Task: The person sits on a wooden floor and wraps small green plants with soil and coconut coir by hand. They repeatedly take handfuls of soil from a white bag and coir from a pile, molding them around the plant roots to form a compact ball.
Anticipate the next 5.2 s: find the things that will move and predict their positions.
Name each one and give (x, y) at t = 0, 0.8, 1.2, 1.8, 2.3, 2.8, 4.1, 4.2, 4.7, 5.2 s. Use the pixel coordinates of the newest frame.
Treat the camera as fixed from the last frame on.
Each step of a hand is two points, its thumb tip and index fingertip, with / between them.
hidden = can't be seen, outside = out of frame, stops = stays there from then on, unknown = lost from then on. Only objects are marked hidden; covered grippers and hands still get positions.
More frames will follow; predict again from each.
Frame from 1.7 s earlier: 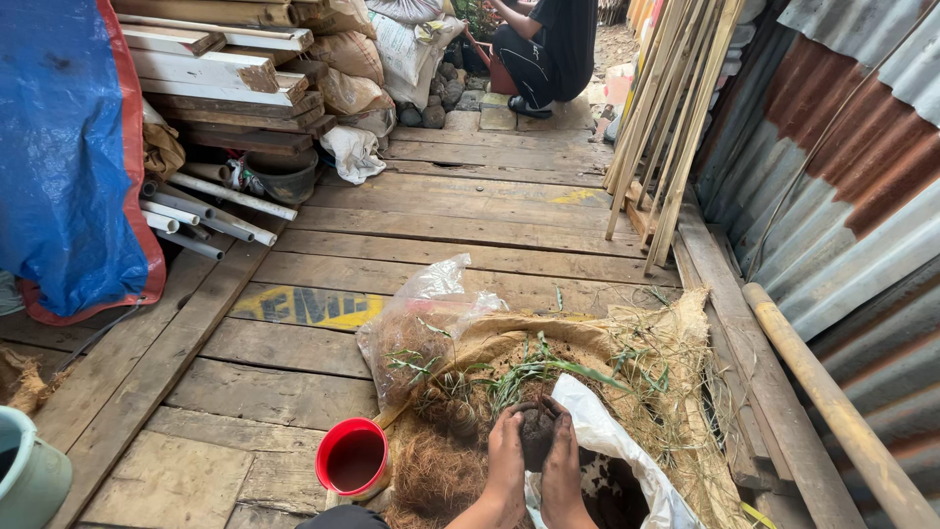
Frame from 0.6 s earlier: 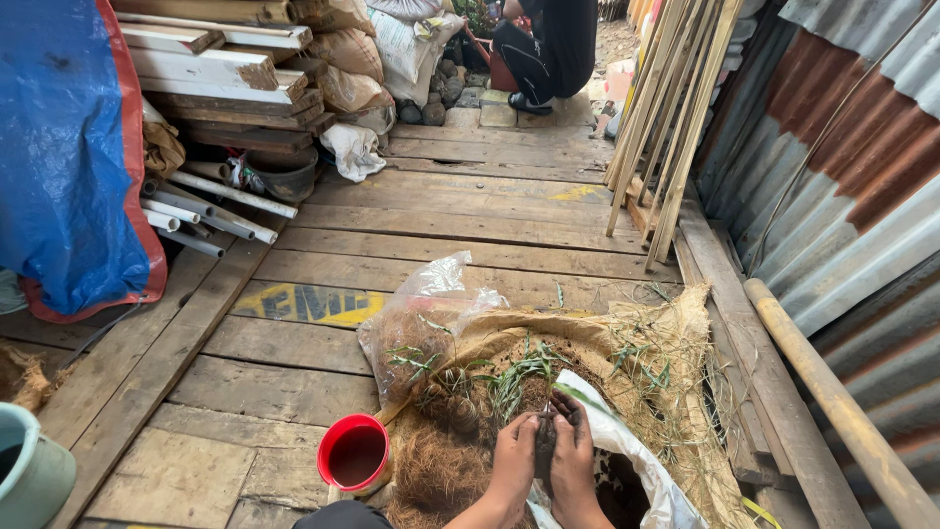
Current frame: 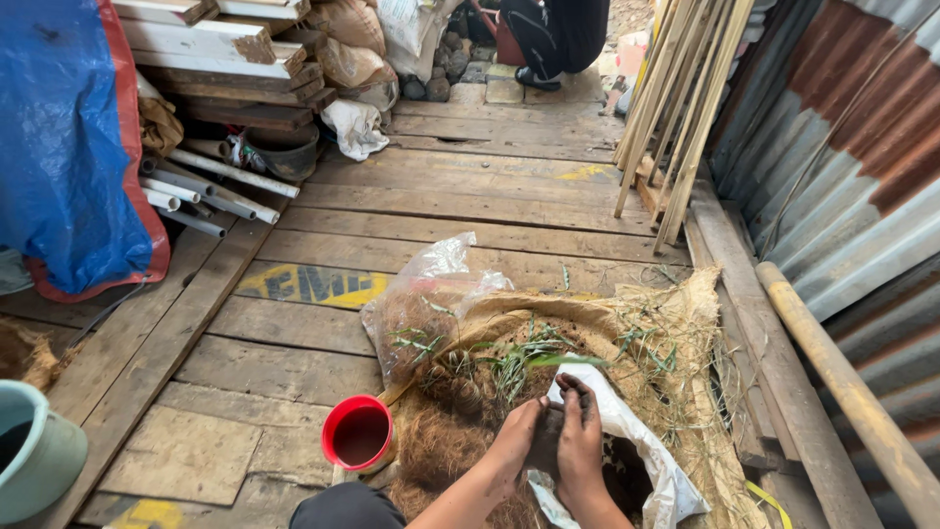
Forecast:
soil ball with green seedling: (546, 435) (548, 443) (544, 452) (540, 447) (544, 445) (549, 448) (562, 438) (561, 443) (562, 443) (519, 395)
left hand: (538, 404)/(553, 419) (534, 415)/(546, 419) (526, 420)/(547, 428) (524, 416)/(540, 429) (519, 421)/(547, 436) (534, 422)/(557, 428) (549, 429)/(550, 399) (548, 427)/(552, 404) (587, 483)/(559, 405) (535, 392)/(520, 368)
right hand: (573, 395)/(563, 384) (580, 411)/(559, 399) (585, 411)/(561, 396) (568, 422)/(548, 406) (569, 425)/(557, 409) (568, 422)/(558, 410) (589, 418)/(564, 409) (581, 411)/(559, 410) (584, 412)/(558, 401) (575, 382)/(570, 342)

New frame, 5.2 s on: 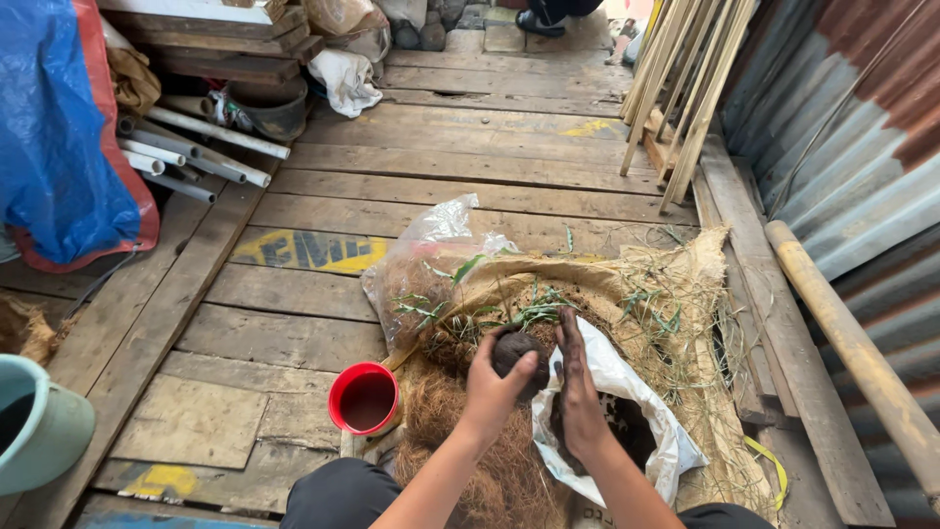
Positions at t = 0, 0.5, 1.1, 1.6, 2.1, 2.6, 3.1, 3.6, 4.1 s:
soil ball with green seedling: (519, 360) (499, 344) (530, 386) (524, 377) (522, 390) (522, 403) (525, 427) (517, 419) (522, 411)
left hand: (535, 357)/(520, 332) (520, 341)/(500, 318) (488, 357)/(531, 356) (484, 345)/(518, 349) (493, 344)/(527, 354) (505, 344)/(537, 355) (528, 374)/(545, 384) (523, 371)/(534, 380) (523, 366)/(530, 375)
right hand: (577, 348)/(571, 306) (548, 316)/(556, 275) (582, 354)/(554, 320) (542, 369)/(537, 340) (518, 445)/(540, 360) (522, 458)/(541, 371) (528, 467)/(541, 398) (527, 459)/(534, 392) (519, 461)/(534, 379)

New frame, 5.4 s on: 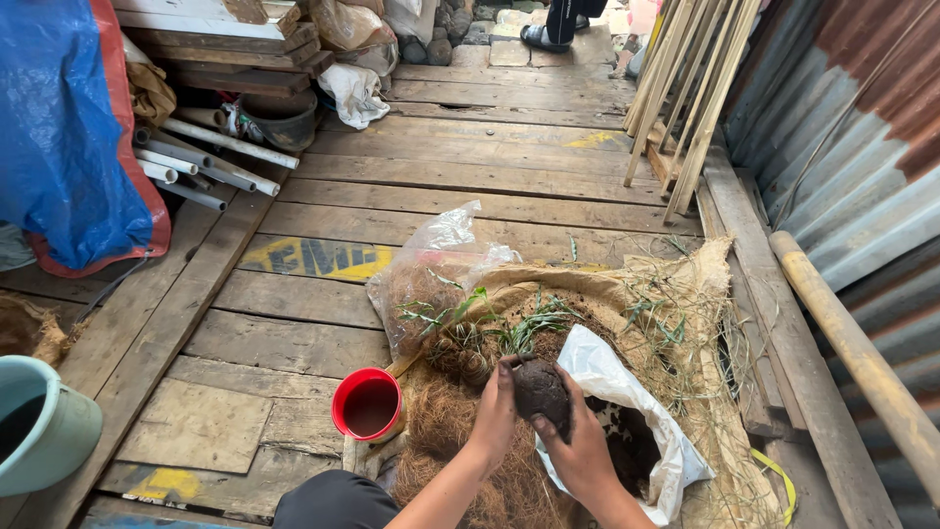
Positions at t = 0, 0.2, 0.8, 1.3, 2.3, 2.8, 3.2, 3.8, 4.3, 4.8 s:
soil ball with green seedling: (539, 394) (521, 395) (540, 424) (514, 414) (526, 414) (527, 401) (519, 405) (531, 411) (520, 385) (568, 382)
left hand: (500, 366)/(534, 364) (471, 363)/(521, 362) (500, 387)/(542, 402) (455, 368)/(499, 352) (449, 353)/(513, 335) (471, 361)/(530, 356) (479, 355)/(536, 364) (495, 365)/(551, 380) (478, 371)/(507, 370) (530, 400)/(542, 355)
right hand: (538, 418)/(560, 373) (519, 425)/(543, 376) (581, 395)/(565, 362) (526, 400)/(520, 383) (528, 406)/(528, 375) (514, 388)/(524, 371) (523, 406)/(521, 370) (542, 392)/(538, 360) (534, 391)/(536, 360) (558, 376)/(570, 357)

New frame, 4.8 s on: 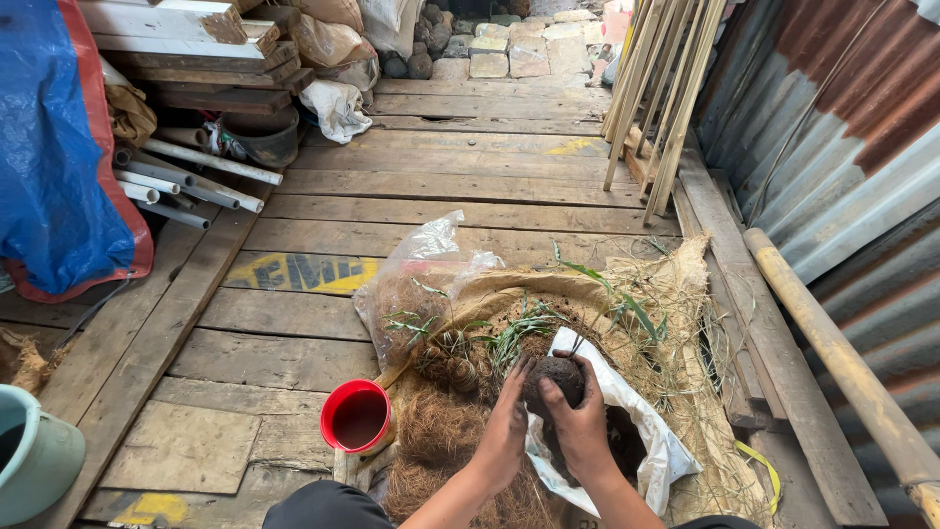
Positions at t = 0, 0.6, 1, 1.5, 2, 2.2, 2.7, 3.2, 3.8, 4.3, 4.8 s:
soil ball with green seedling: (554, 386) (524, 411) (518, 391) (547, 395) (531, 387) (522, 383) (523, 385) (499, 370) (516, 389) (519, 391) (514, 376)
left hand: (515, 404)/(528, 360) (485, 365)/(525, 367) (492, 361)/(525, 365) (553, 407)/(535, 363) (514, 371)/(532, 357) (513, 367)/(520, 358) (539, 385)/(529, 369) (496, 346)/(499, 344) (480, 361)/(513, 353) (498, 366)/(519, 358) (492, 357)/(509, 347)
right hand: (544, 381)/(556, 362) (506, 428)/(521, 378) (528, 388)/(542, 349) (579, 374)/(546, 374) (573, 362)/(542, 336) (570, 346)/(540, 325) (580, 349)/(530, 336) (518, 378)/(517, 345) (556, 379)/(534, 346) (554, 383)/(534, 357) (542, 377)/(530, 341)

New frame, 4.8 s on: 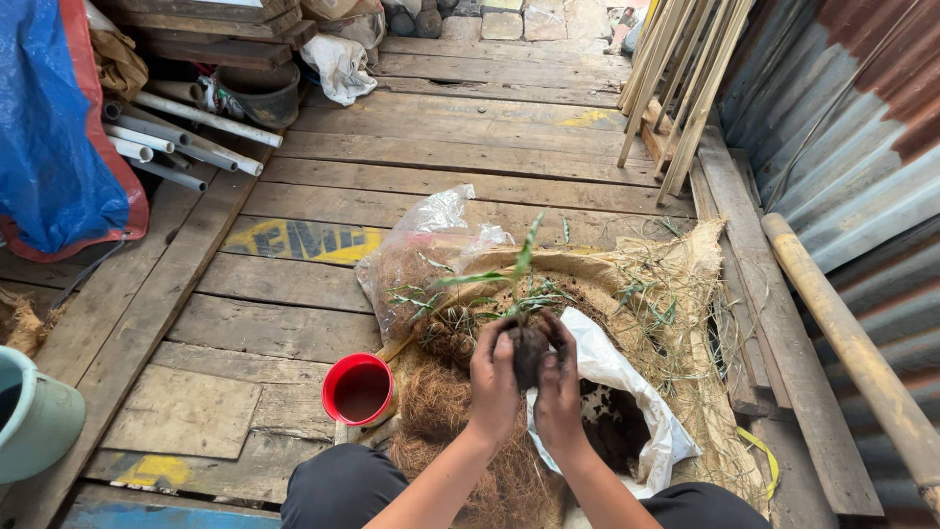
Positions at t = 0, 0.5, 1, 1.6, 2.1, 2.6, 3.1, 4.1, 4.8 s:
soil ball with green seedling: (526, 354) (538, 362) (526, 360) (531, 339) (524, 344) (521, 354) (503, 372) (520, 358) (531, 357)
left hand: (505, 334)/(521, 324) (513, 344)/(529, 314) (538, 349)/(530, 332) (482, 341)/(506, 303) (527, 348)/(513, 311) (526, 356)/(521, 311) (479, 337)/(509, 347) (488, 331)/(519, 328) (517, 340)/(524, 322)
right hand: (555, 356)/(543, 319) (553, 355)/(539, 337) (571, 352)/(565, 309) (508, 364)/(549, 306) (507, 378)/(549, 316) (509, 389)/(540, 335) (500, 416)/(522, 341) (532, 397)/(543, 352) (551, 372)/(556, 359)

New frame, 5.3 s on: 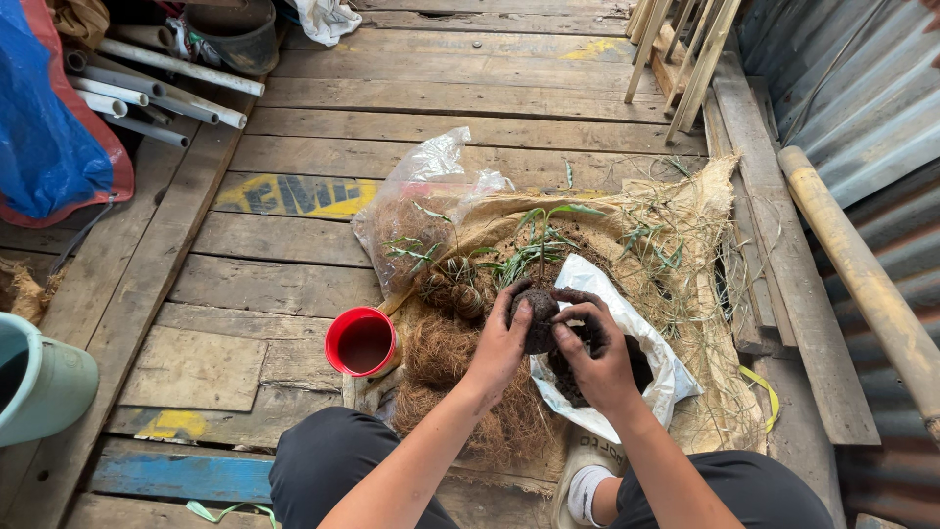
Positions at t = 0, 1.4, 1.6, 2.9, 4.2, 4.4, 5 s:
soil ball with green seedling: (535, 319) (500, 296) (502, 295) (524, 310) (513, 299) (517, 300) (527, 308)
left hand: (526, 300)/(532, 285) (473, 270)/(475, 261) (491, 279)/(490, 264) (517, 303)/(519, 276) (504, 291)/(500, 268) (509, 293)/(505, 269) (522, 301)/(520, 277)
right hand: (554, 329)/(557, 321) (567, 333)/(556, 334) (552, 340)/(556, 332) (542, 324)/(544, 299) (537, 326)/(541, 300) (540, 325)/(543, 306) (552, 312)/(560, 288)

